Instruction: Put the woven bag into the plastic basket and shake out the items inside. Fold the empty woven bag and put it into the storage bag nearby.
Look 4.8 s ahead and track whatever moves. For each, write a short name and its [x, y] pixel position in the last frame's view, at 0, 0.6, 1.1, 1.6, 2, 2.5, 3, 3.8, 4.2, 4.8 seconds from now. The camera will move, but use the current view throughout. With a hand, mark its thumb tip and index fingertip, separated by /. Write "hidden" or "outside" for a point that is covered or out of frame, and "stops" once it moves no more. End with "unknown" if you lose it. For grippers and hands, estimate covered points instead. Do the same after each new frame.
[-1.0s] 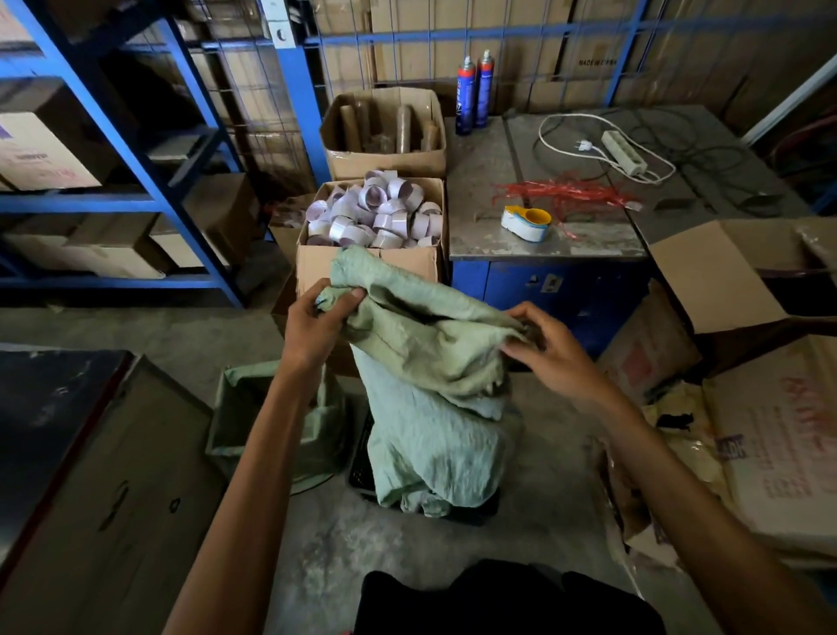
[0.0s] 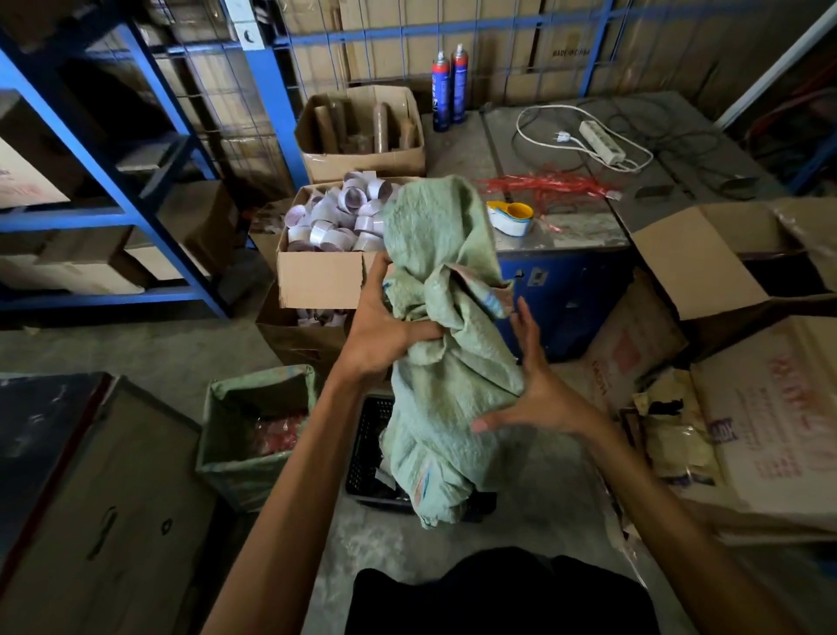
green woven bag: [447, 347] [491, 279] [374, 249] [428, 311] [414, 316] [498, 288] [487, 308] [447, 284] [424, 353] [254, 369]
left hand: [447, 334]/[416, 263] [436, 423]/[414, 311] [467, 363]/[459, 337] [452, 286]/[449, 278] [456, 301]/[448, 294] [413, 348]/[357, 274] [496, 301]/[450, 261] unknown
right hand: [469, 430]/[505, 303] [461, 294]/[480, 267] [435, 231]/[504, 121] [490, 391]/[537, 252] [497, 326]/[517, 267] [513, 264]/[520, 198] [481, 210]/[490, 146] [477, 393]/[486, 285] [452, 379]/[441, 300] [270, 347]/[264, 320]

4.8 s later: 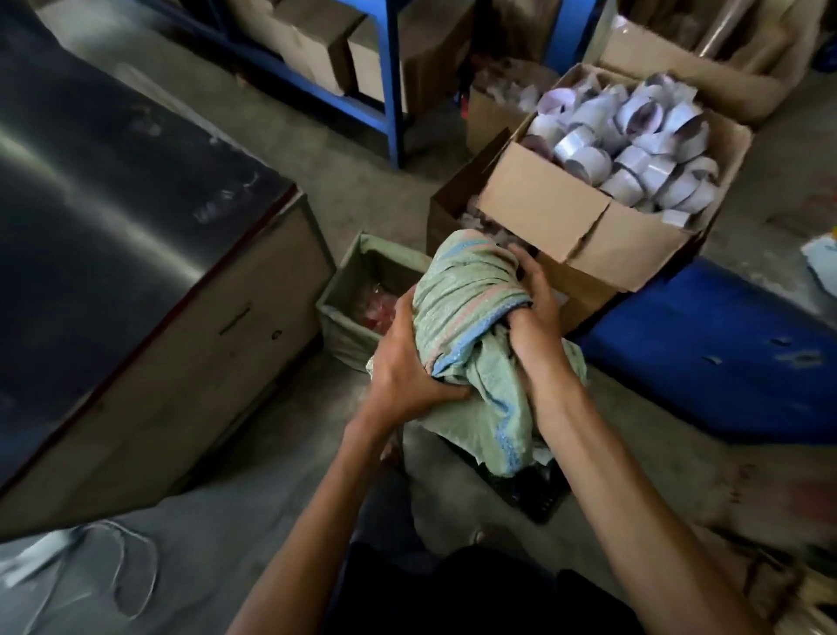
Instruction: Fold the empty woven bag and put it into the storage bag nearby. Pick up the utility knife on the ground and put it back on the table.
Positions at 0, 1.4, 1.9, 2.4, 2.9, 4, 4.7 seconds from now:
green woven bag: [477, 334] [374, 279] [385, 292] stops
red utility knife: [336, 509] [336, 509] [336, 509] [336, 509] [336, 509] [340, 518] [204, 528]
left hand: [484, 382]/[425, 286] [376, 288]/[345, 279] [378, 304]/[355, 285] [362, 384]/[346, 377] [381, 584]/[368, 586] [355, 571]/[327, 562] [194, 602]/[149, 585]
right hand: [495, 300]/[503, 259] [373, 270]/[386, 258] [394, 288]/[407, 280] [387, 380]/[391, 359] [400, 536]/[394, 511] [346, 526]/[345, 512] [205, 555]/[219, 526]

